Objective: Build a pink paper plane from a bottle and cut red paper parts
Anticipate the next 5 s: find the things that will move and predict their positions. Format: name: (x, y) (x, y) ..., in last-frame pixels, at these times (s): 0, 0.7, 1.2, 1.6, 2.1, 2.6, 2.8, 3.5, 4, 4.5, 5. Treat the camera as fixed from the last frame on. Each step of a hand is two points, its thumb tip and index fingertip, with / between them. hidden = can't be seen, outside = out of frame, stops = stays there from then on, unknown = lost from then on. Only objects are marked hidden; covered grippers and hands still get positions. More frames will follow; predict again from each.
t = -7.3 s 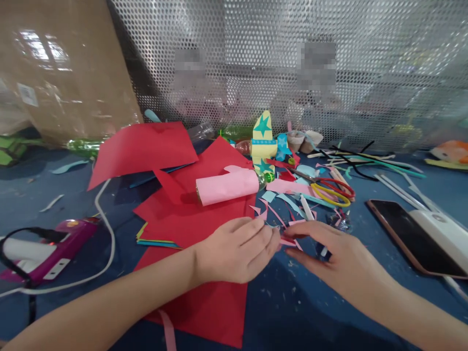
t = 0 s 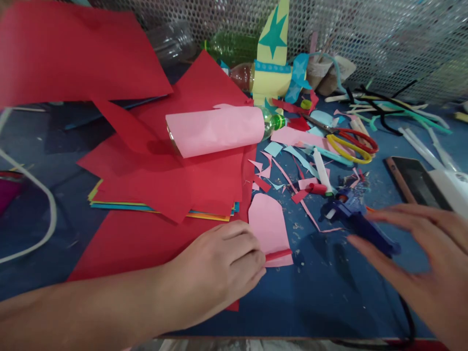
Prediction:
pink paper wing: (269, 230) (269, 228) (269, 227) (269, 227) (269, 226) (269, 226) (269, 225) (269, 225) (269, 226) (275, 216) (276, 310)
bottle wrapped in pink paper: (222, 130) (222, 130) (222, 130) (222, 130) (222, 130) (222, 130) (222, 130) (222, 130) (222, 130) (222, 130) (232, 136)
left hand: (265, 264)/(258, 269) (262, 258)/(262, 264) (262, 256)/(260, 273) (262, 253)/(265, 263) (266, 263)/(265, 277) (263, 259)/(264, 272) (258, 256)/(264, 272) (253, 254)/(256, 270) (254, 246)/(255, 262) (210, 168)/(205, 153) (187, 158)/(184, 130)
right hand: (349, 239)/(360, 216) (296, 262)/(281, 262) (295, 257)/(283, 266) (295, 255)/(291, 261) (294, 250)/(289, 257) (293, 253)/(290, 258) (294, 250)/(288, 257) (292, 251)/(281, 258) (295, 248)/(282, 256) (320, 226)/(313, 226) (313, 287)/(315, 300)

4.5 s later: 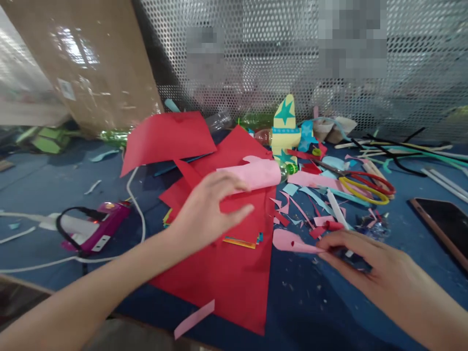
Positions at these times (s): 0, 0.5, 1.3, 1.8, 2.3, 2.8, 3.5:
pink paper wing: (294, 242) (298, 319) (293, 269) (294, 224) (287, 215) (285, 209) (285, 209)
bottle wrapped in pink paper: (254, 175) (260, 180) (275, 191) (277, 187) (274, 183) (273, 179) (273, 179)
left hand: (249, 205)/(246, 196) (230, 195)/(231, 179) (260, 201)/(263, 168) (268, 197)/(282, 183) (279, 196)/(280, 191) (276, 193)/(276, 189) (277, 195)/(276, 189)
right hand: (327, 251)/(325, 254) (329, 306)/(328, 313) (321, 260)/(321, 266) (300, 207)/(297, 210) (296, 197)/(293, 199) (295, 190)/(297, 194) (294, 192)/(294, 193)

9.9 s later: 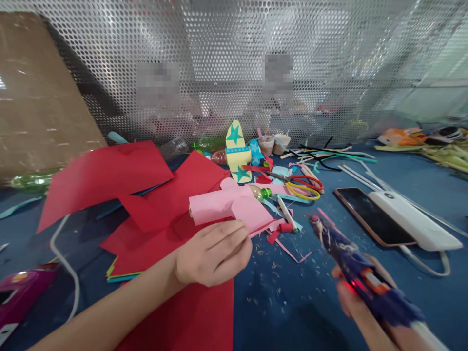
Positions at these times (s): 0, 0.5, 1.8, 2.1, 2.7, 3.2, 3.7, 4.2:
pink paper wing: (252, 214) (258, 229) (255, 265) (248, 235) (245, 225) (244, 218) (242, 214) (242, 213)
bottle wrapped in pink paper: (227, 204) (227, 204) (228, 204) (229, 202) (227, 196) (227, 193) stops
blue hot glue gun: (358, 273) (328, 257) stops
left hand: (245, 242)/(248, 245) (244, 243)/(247, 247) (232, 219)/(225, 193) (232, 205)/(229, 193) (228, 203)/(226, 190) (231, 203)/(223, 187) stops
right hand: (336, 276)/(332, 264) (323, 252)/(319, 229) (253, 232)/(262, 230) (249, 214)/(256, 213) (248, 205)/(250, 207) (248, 199)/(251, 201) (246, 195)/(240, 175) (243, 194)/(240, 177)

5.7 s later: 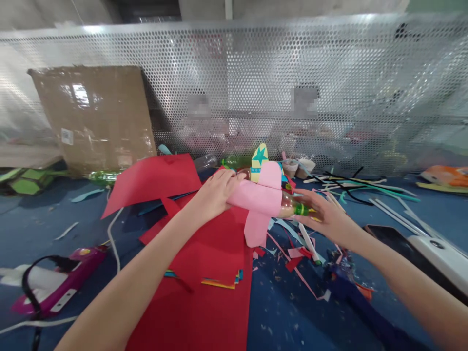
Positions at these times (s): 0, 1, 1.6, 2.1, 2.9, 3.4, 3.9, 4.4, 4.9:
pink paper wing: (257, 228) (279, 229) (286, 229) (287, 235) (286, 238) (288, 241) (288, 166) (288, 165) (287, 169)
bottle wrapped in pink paper: (263, 199) (268, 191) (273, 192) (271, 197) (274, 205) (273, 204) (288, 195) (292, 196) (293, 199)
left hand: (231, 199)/(245, 177) (246, 194)/(242, 178) (243, 183)/(245, 179) (245, 190)/(248, 179) (251, 206)/(255, 192) (253, 205)/(254, 191) (267, 215)/(266, 178) (269, 217)/(268, 188) (277, 218)/(267, 197)
right hand: (295, 217)/(289, 193) (319, 190)/(311, 192) (319, 190)/(315, 191) (316, 192)/(313, 194) (297, 218)/(305, 180) (302, 208)/(309, 177) (330, 180)/(324, 181) (338, 179)/(331, 179) (338, 178)/(330, 176)

